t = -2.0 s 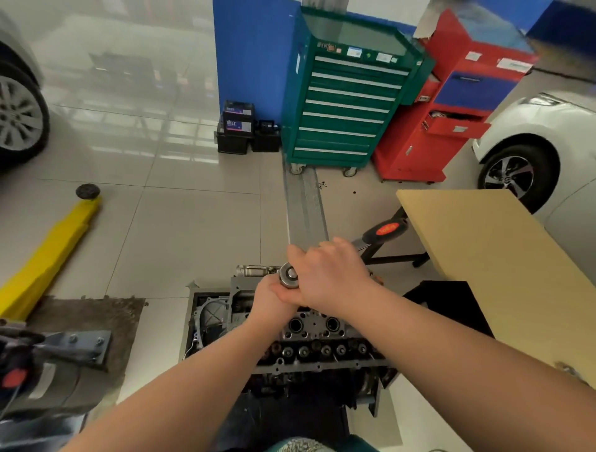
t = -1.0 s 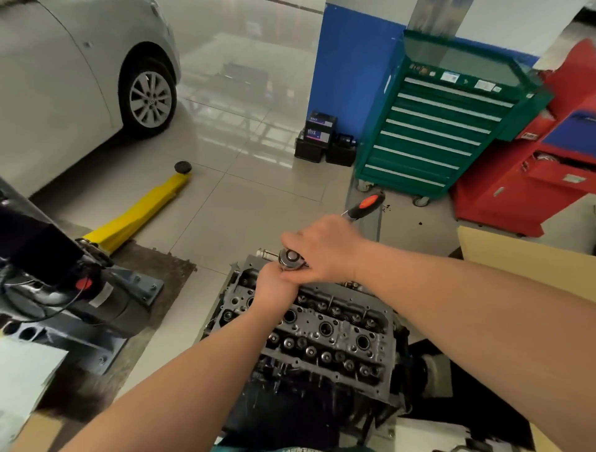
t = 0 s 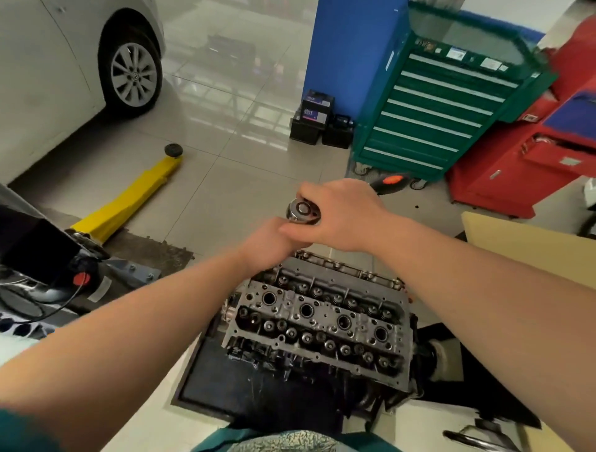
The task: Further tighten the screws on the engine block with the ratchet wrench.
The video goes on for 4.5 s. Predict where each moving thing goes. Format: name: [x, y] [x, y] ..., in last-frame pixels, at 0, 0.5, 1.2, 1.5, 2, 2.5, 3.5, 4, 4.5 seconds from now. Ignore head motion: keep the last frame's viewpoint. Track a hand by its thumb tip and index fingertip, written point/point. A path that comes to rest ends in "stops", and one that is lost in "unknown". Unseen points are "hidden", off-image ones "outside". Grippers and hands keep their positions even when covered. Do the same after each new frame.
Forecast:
ratchet wrench with black and red handle: [349, 196] [324, 204] [316, 193] [332, 250] [294, 184] [263, 233] [270, 227] [314, 216] [311, 209]
left hand: [307, 244]/[300, 247] [286, 247]/[282, 244] [280, 246]/[276, 251] [275, 253]/[280, 256] [275, 261]/[273, 265] [271, 253]/[278, 263] [277, 248]/[280, 253] [284, 239]/[280, 250] [289, 242]/[288, 252]
right hand: [280, 227]/[309, 209] [244, 230]/[279, 216] [242, 238]/[268, 221] [229, 238]/[274, 228] [255, 250]/[251, 220] [236, 242]/[258, 220] [281, 232]/[280, 219] [295, 224]/[288, 224] [287, 225]/[289, 218]

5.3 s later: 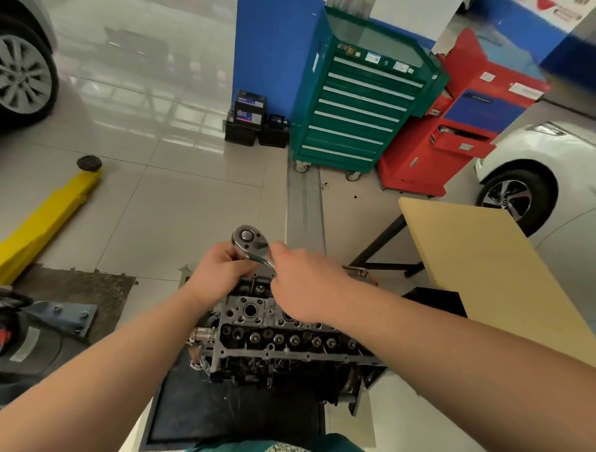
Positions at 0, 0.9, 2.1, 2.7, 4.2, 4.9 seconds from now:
ratchet wrench with black and red handle: [268, 260] [290, 218] [258, 239] [258, 245] [283, 212] [269, 251]
left hand: [260, 264]/[253, 273] [269, 255]/[258, 265] [262, 257]/[250, 266] [256, 257]/[239, 272] [262, 249]/[251, 266] [255, 252]/[245, 264]
right hand: [277, 272]/[275, 264] [267, 233]/[264, 230] [274, 254]/[282, 252] [273, 256]/[274, 255] [273, 230]/[261, 232] [279, 256]/[285, 263]

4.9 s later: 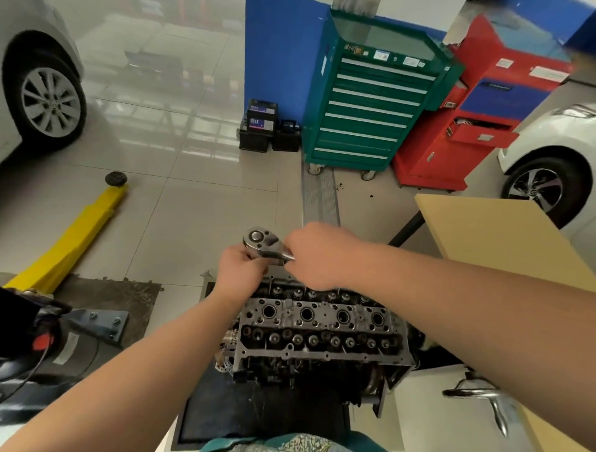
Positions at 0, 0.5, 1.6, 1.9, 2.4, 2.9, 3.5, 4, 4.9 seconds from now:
ratchet wrench with black and red handle: [283, 253] [278, 243] [320, 237] [312, 238] [280, 254] [269, 244] [316, 243] [276, 252] [309, 225]
left hand: [271, 255]/[261, 267] [275, 253]/[260, 269] [278, 254]/[267, 265] [279, 258]/[279, 253] [279, 267]/[277, 270] [269, 263]/[258, 273] [273, 255]/[259, 276] [273, 267]/[268, 276] [275, 254]/[274, 250]
right hand: [292, 258]/[299, 264] [292, 247]/[293, 249] [286, 246]/[286, 243] [285, 243]/[276, 242] [289, 263]/[288, 255] [285, 256]/[281, 246] [292, 246]/[286, 233] [294, 261]/[286, 247] [284, 244]/[293, 241]

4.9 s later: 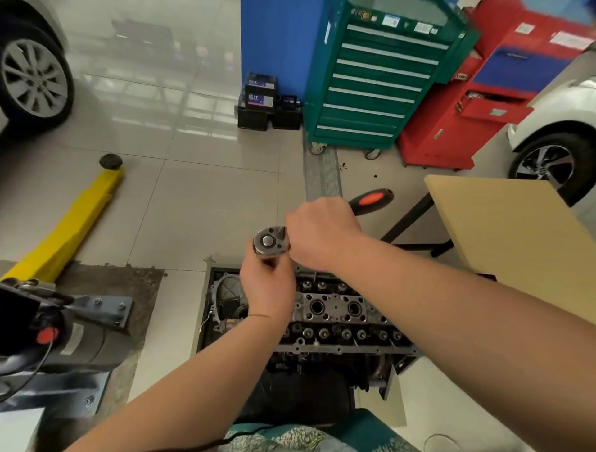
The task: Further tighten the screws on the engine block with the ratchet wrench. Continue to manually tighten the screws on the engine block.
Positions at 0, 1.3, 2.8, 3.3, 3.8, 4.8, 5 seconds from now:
ratchet wrench with black and red handle: [324, 220] [368, 239] [590, 432] outside stops
steel socket extension bar: [271, 263] hidden [454, 313] [432, 289] [436, 305] [412, 324] [426, 314]
left hand: [284, 248]/[283, 243] [275, 258]/[269, 275] [465, 311]/[464, 324] [441, 299]/[444, 311] [353, 349]/[351, 291] [400, 323]/[410, 327] [414, 323]/[427, 314]
right hand: [294, 237]/[304, 235] [243, 225]/[259, 236] [569, 406]/[557, 378] [493, 313]/[486, 290] [434, 302]/[432, 288] [437, 326]/[425, 294] [431, 313]/[438, 301]

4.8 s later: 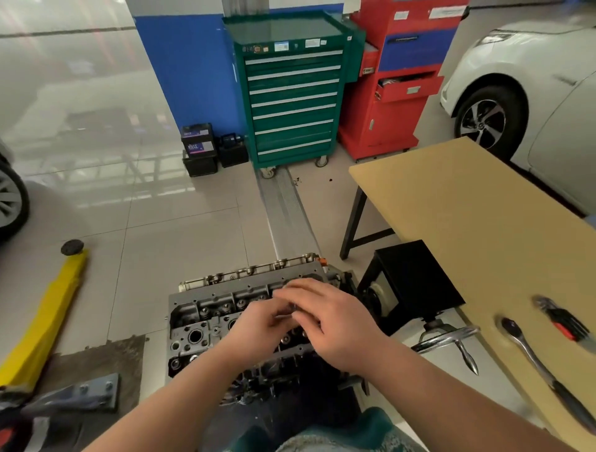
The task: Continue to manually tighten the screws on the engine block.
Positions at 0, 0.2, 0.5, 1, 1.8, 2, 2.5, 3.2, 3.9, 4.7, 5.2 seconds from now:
steel socket extension bar: [289, 315] [297, 301] [285, 313] [289, 301] [282, 305] [282, 307] [289, 306] [289, 307] [289, 307] [290, 305] [285, 310]
left hand: [294, 317]/[302, 317] [300, 313]/[307, 301] [305, 316]/[314, 312] [299, 315]/[306, 303] [302, 314]/[303, 297] [299, 313]/[307, 310] [299, 313]/[309, 306] [298, 314]/[305, 311] [300, 317]/[307, 311] [298, 314]/[305, 312] [302, 316]/[301, 314]
right hand: [294, 310]/[277, 284] [284, 300]/[298, 286] [292, 305]/[286, 296] [276, 296]/[296, 288] [280, 296]/[290, 286] [290, 314]/[279, 296] [297, 309]/[285, 291] [294, 311]/[278, 298] [285, 312]/[276, 289] [287, 309]/[278, 288] [286, 305]/[289, 294]

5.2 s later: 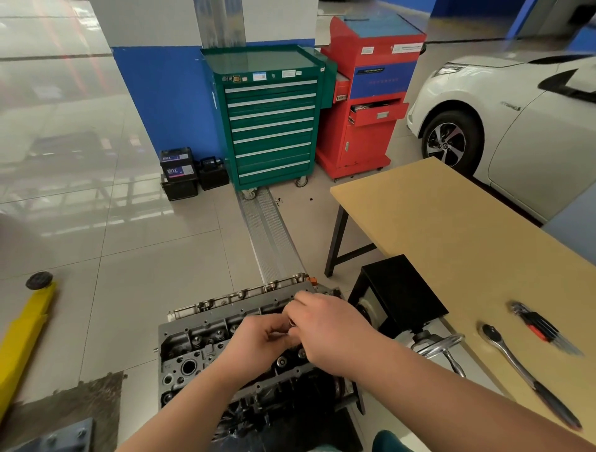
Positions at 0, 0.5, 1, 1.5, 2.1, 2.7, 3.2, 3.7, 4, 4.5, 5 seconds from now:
left hand: [300, 337]/[299, 335] [301, 342]/[307, 328] [296, 342]/[297, 340] [295, 345]/[303, 345] [290, 342]/[292, 351] [297, 341]/[298, 346] [296, 339]/[294, 350] [299, 339]/[305, 344] stops
right hand: [286, 327]/[287, 316] [282, 327]/[293, 314] [276, 325]/[300, 320] [276, 323]/[294, 313] [278, 332]/[285, 309] [295, 330]/[284, 320] [287, 337]/[284, 322] [298, 336]/[283, 320] [279, 321]/[291, 310] [276, 325]/[301, 312] [275, 321]/[298, 310]

